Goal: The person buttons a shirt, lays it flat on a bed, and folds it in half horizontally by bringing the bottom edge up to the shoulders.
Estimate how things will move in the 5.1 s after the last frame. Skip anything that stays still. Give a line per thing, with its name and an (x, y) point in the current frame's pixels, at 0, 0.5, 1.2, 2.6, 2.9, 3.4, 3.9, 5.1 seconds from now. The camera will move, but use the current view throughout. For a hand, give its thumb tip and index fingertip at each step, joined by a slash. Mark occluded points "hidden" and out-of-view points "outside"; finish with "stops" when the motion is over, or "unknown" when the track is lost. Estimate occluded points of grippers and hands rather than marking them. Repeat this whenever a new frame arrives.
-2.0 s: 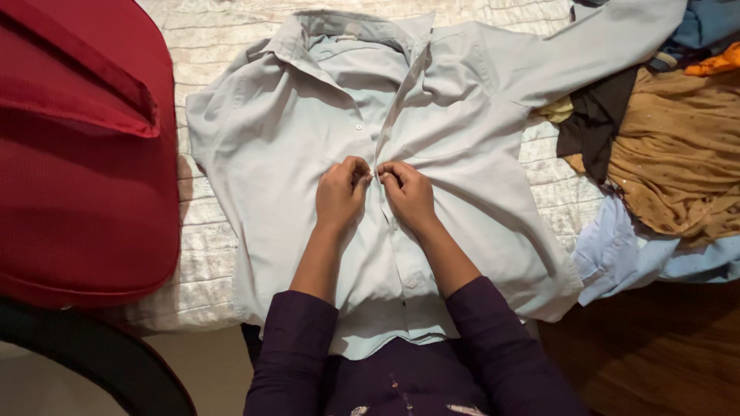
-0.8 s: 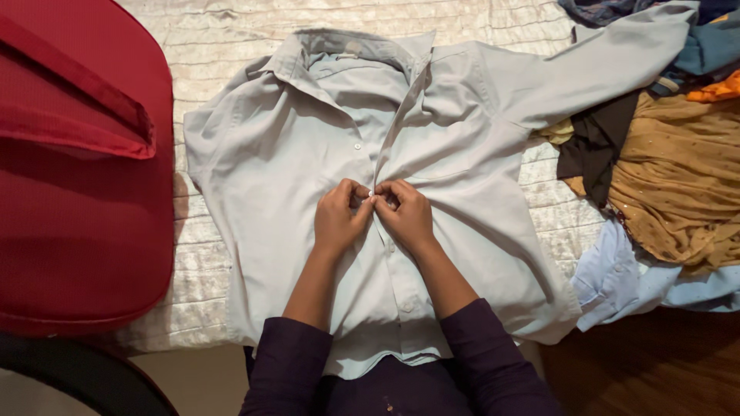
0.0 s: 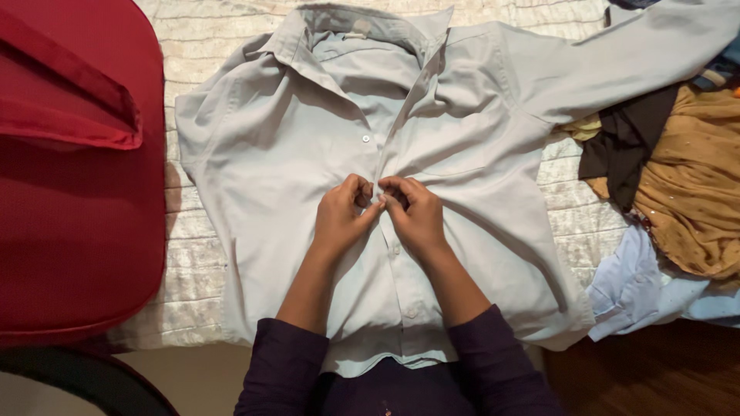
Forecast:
right hand: (382, 196)/(383, 184) (383, 197)/(378, 188) (389, 196)/(382, 184) (386, 194)/(385, 184) (386, 194)/(385, 184) (388, 196)/(391, 188) (384, 201)/(394, 198) (384, 201)/(395, 194)

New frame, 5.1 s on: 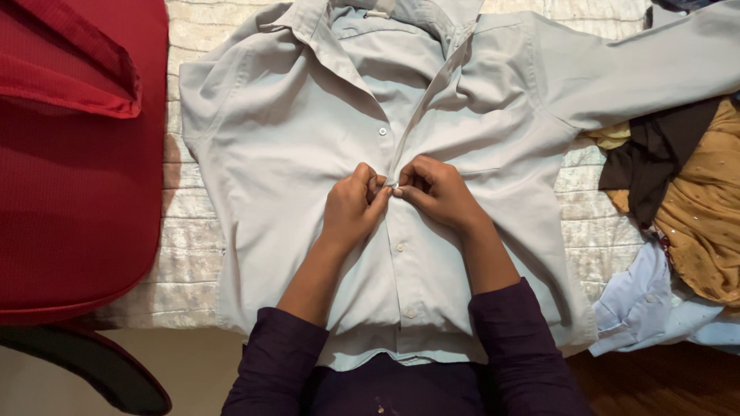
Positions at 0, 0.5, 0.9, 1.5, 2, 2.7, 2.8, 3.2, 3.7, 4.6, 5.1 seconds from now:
right hand: (395, 192)/(407, 186) (396, 193)/(407, 187) (396, 196)/(406, 187) (393, 193)/(400, 184) (395, 195)/(398, 186) (396, 195)/(397, 185) (396, 194)/(398, 184) (395, 196)/(399, 186) (396, 199)/(399, 189) (397, 198)/(398, 187) (393, 209)/(400, 198)

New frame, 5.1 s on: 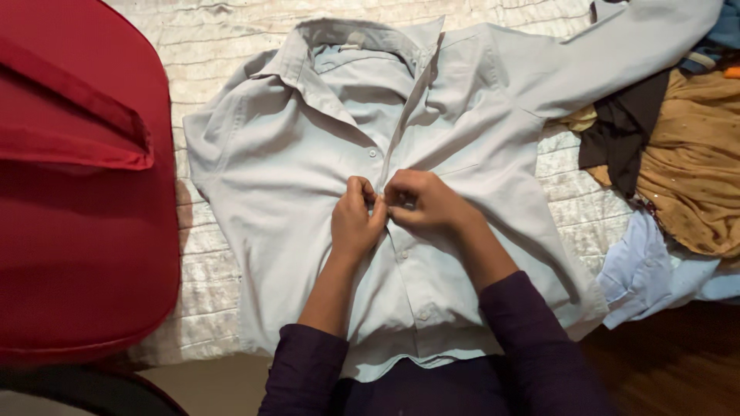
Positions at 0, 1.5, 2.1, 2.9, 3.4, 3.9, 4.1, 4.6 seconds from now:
left hand: (382, 196)/(367, 191) (369, 143)/(360, 139) (372, 143)/(363, 135) (371, 144)/(366, 137) (372, 148)/(363, 137) stops
right hand: (389, 213)/(393, 202) (387, 145)/(386, 134) (381, 143)/(381, 133) (378, 148)/(374, 139) (376, 154)/(377, 138) (380, 152)/(382, 140) (378, 148)/(382, 142) (380, 148)/(385, 147)

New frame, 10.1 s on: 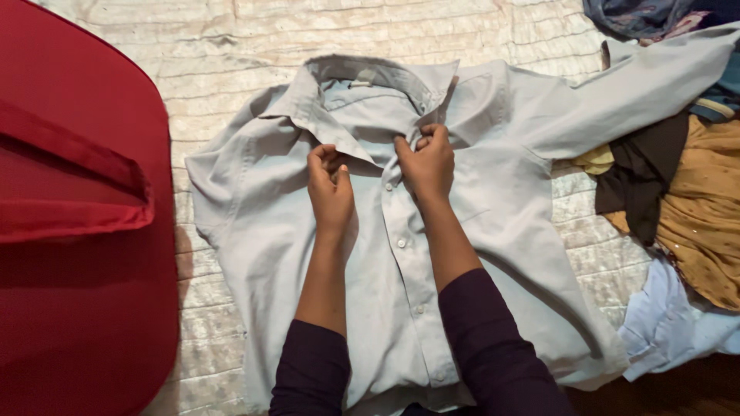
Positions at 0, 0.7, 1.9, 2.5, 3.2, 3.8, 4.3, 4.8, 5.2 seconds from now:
light grey button-up shirt: (397, 236) (393, 238) (393, 248) (393, 251) stops
left hand: (343, 165)/(333, 145) (342, 160)/(337, 148) (372, 184)/(359, 180) (360, 178)/(355, 170) (358, 175)/(345, 165) (362, 175)/(353, 168) (361, 176)/(352, 164) (353, 178)/(360, 158) (367, 200)/(385, 173)
right hand: (397, 139)/(425, 133) (390, 151)/(384, 146) (389, 181)/(386, 176) (377, 188)/(376, 185) (372, 192)/(374, 186) (369, 191)/(379, 185) (370, 192)/(376, 183) (372, 195)/(376, 186) (367, 203)/(371, 190)

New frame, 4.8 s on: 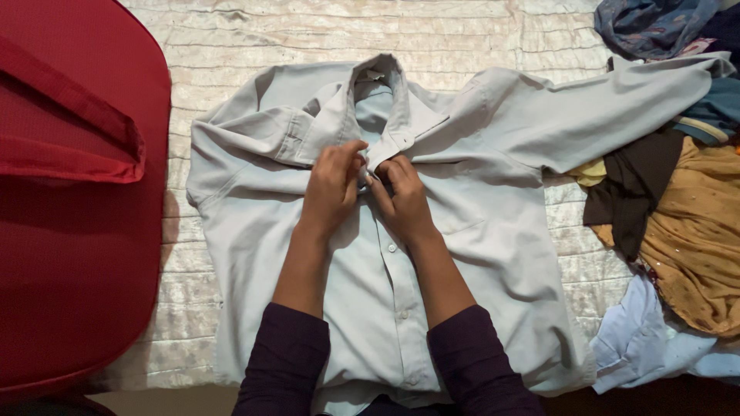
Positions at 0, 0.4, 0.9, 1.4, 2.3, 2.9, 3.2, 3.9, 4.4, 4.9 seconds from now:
left hand: (355, 162)/(363, 142) (366, 185)/(385, 159) (366, 180)/(387, 153) (372, 176)/(378, 162) (371, 177)/(369, 166) (369, 177)/(370, 166) (375, 178)/(374, 168) (370, 176)/(376, 165) (368, 172)/(370, 161) (373, 172)/(367, 164)
right hand: (371, 179)/(376, 171) (366, 188)/(371, 175) (376, 183)/(379, 168) (381, 175)/(385, 167) (388, 175)/(387, 168) (387, 178)/(388, 171) (386, 177)/(387, 170) (390, 173)/(390, 169) (387, 173)/(381, 162) (382, 176)/(380, 170)

